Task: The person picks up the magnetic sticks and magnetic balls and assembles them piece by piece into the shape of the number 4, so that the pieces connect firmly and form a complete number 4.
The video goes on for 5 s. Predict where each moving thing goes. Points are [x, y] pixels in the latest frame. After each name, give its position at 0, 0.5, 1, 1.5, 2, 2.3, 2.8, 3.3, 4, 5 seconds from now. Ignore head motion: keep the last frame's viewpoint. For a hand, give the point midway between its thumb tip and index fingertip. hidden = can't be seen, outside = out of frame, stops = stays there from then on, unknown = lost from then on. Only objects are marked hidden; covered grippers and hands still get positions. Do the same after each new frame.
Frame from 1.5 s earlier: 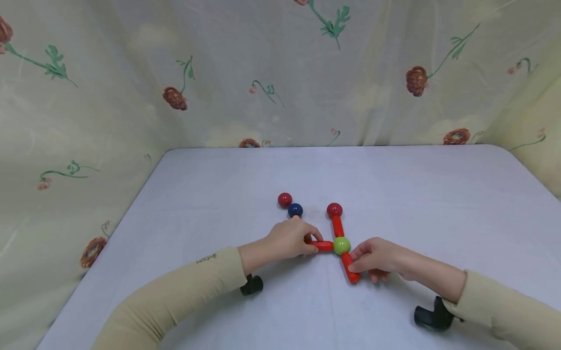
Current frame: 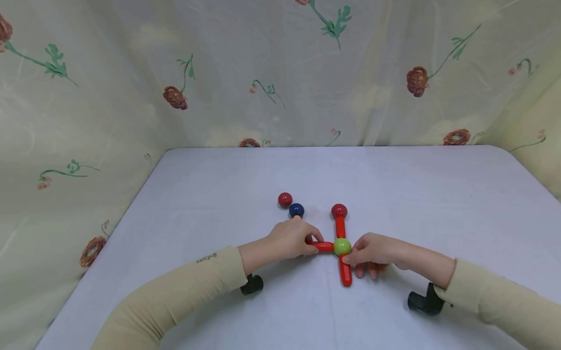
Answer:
red magnetic ball: [285, 200] [285, 200] [284, 200] [284, 199] [278, 204] [299, 228] [331, 286] [341, 293] stops
left hand: [323, 244] [323, 244] [305, 202] [292, 199] [287, 203] [306, 226] [337, 283] [346, 289] [348, 288] [327, 256]
right hand: [348, 258] [343, 244] [343, 244] [344, 242] [342, 243] [340, 243] [340, 241] stops

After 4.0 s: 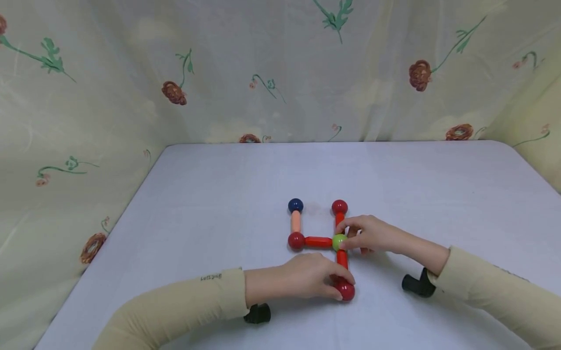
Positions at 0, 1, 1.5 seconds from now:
left hand: [348, 284] [327, 253] [305, 239]

